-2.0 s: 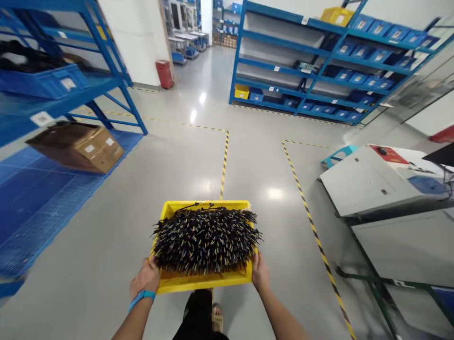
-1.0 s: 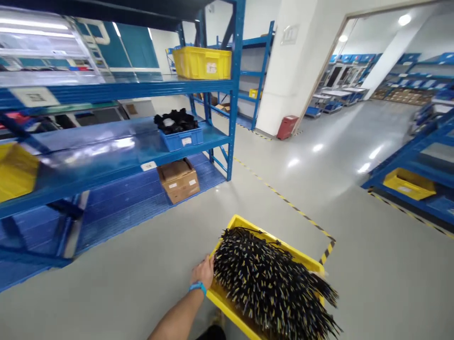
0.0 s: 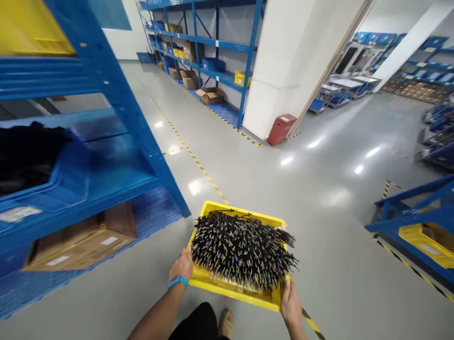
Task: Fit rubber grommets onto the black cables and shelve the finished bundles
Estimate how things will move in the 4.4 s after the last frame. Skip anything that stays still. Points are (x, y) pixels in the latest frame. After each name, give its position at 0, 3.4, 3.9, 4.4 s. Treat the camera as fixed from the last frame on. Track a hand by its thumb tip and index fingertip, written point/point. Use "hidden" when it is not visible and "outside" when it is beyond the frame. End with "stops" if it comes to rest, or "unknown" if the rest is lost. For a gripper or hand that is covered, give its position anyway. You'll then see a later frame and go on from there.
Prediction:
yellow bin of black cables: (240, 255) (185, 114) (193, 108) (201, 102)
right hand: (288, 280)/(284, 279) (212, 149)/(213, 149) unknown

